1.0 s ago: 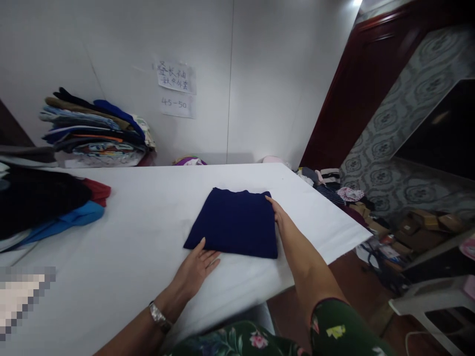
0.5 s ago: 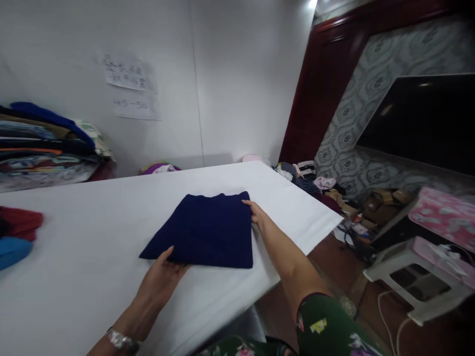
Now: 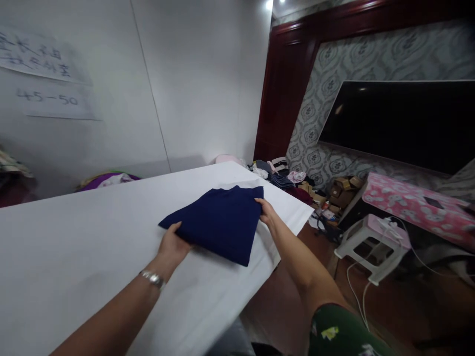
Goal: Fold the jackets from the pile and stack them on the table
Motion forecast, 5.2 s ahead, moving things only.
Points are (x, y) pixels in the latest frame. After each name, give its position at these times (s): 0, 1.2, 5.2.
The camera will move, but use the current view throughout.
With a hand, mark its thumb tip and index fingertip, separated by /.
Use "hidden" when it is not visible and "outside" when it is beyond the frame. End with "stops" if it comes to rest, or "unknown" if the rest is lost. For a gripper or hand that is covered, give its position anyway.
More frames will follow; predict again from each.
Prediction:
folded navy blue garment: (219, 222) hidden (262, 213)
left hand: (184, 222)/(189, 216) (223, 225)/(223, 227) outside

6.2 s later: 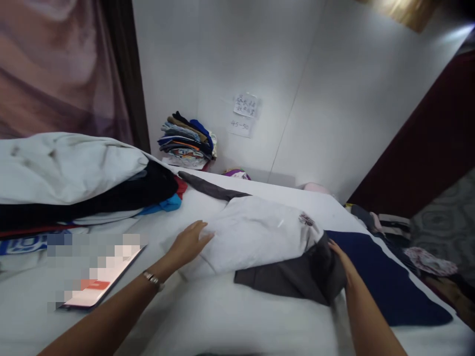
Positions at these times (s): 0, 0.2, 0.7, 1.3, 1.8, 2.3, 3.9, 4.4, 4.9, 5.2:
white hoodie with dark gray sleeves: (256, 237) (253, 240) (253, 249) (250, 257) (263, 272) (246, 267) (253, 242) (248, 247) (244, 251) (265, 243)
right hand: (326, 241)/(326, 234) (325, 245)/(326, 239) (340, 259)/(334, 240) (294, 306)/(273, 279) (311, 269)/(299, 264) (300, 241)/(295, 245) (309, 240)/(305, 230) (307, 244)/(307, 239) (293, 206)/(291, 208) (346, 221)/(347, 217)

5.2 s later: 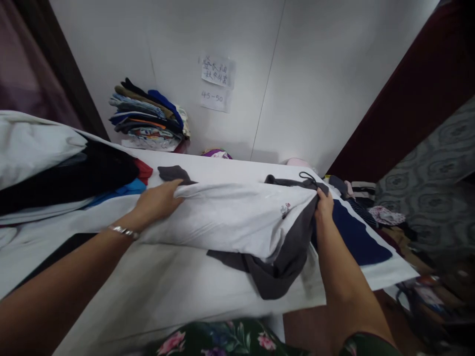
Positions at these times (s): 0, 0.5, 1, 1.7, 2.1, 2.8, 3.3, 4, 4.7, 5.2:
white hoodie with dark gray sleeves: (237, 220) (241, 223) (241, 224) (249, 219) (247, 221) (242, 221) (240, 220) (230, 242) (227, 247) (226, 226)
left hand: (181, 198)/(183, 184) (199, 239)/(201, 239) (206, 246)/(211, 234) (220, 224)/(222, 203) (210, 213)/(218, 208) (201, 216)/(195, 221) (203, 232)/(195, 227) (153, 223)/(142, 224) (163, 217)/(158, 211) (180, 170)/(172, 158)
right hand: (315, 190)/(317, 187) (322, 217)/(332, 212) (301, 249)/(299, 238) (258, 266)/(249, 261) (266, 265)/(260, 264) (259, 259)/(257, 243) (255, 250)/(256, 229) (250, 274)/(238, 269) (239, 205)/(241, 202) (252, 169)/(253, 163)

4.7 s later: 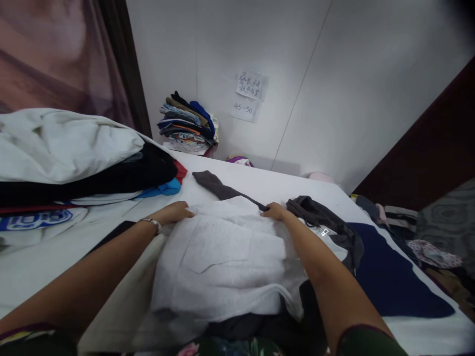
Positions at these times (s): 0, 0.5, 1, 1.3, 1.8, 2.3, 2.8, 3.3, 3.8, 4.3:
white hoodie with dark gray sleeves: (249, 257) (249, 235) (253, 231) (258, 234) (254, 241) (246, 246) (242, 248) (245, 243) (246, 236) (243, 239)
left hand: (194, 216)/(189, 210) (213, 173)/(207, 162) (202, 218)/(193, 212) (201, 233)/(200, 228) (151, 261)/(149, 255) (148, 253)/(150, 258) (148, 267)/(126, 284) (203, 188)/(198, 182) (206, 168)/(202, 165) (202, 192)/(199, 185)
right hand: (262, 215)/(265, 212) (279, 180)/(280, 174) (270, 234)/(266, 220) (274, 261)/(269, 246) (272, 285)/(265, 271) (265, 229)/(259, 223) (258, 231)/(253, 225) (280, 192)/(281, 189) (289, 184)/(290, 183) (271, 210)/(266, 205)

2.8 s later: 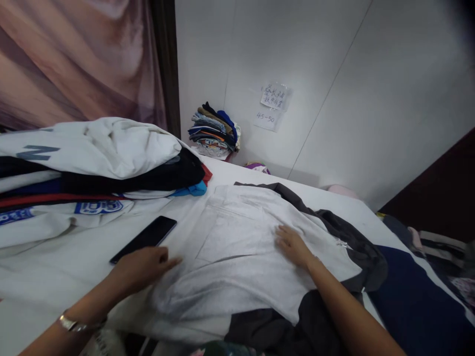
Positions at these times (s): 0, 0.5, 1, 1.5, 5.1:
white hoodie with dark gray sleeves: (263, 255) (263, 250) (264, 244) (263, 246) (283, 240)
left hand: (181, 259)/(162, 272) (226, 191)/(222, 184) (230, 172)/(227, 169) (226, 195)/(223, 188) unknown
right hand: (278, 240)/(273, 233) (300, 202)/(302, 199) (311, 195)/(312, 194) (293, 220)/(287, 214) (321, 253)/(313, 243)

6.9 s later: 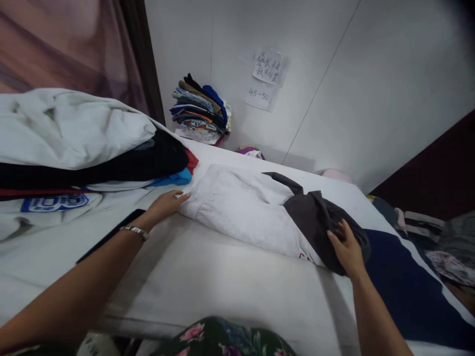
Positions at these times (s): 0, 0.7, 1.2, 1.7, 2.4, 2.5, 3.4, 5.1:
white hoodie with dark gray sleeves: (260, 213) (256, 235) (259, 231) (256, 233) (249, 223) (249, 224) (264, 231) (253, 230)
left hand: (191, 193)/(185, 194) (170, 230)/(170, 221) (195, 240)/(201, 231) unknown
right hand: (328, 231)/(342, 219) (350, 282)/(347, 270) (323, 235)/(326, 221) (331, 200)/(322, 198) (258, 295)/(253, 267) (264, 294)/(258, 265) (335, 277)/(324, 257) (321, 291)/(310, 272)

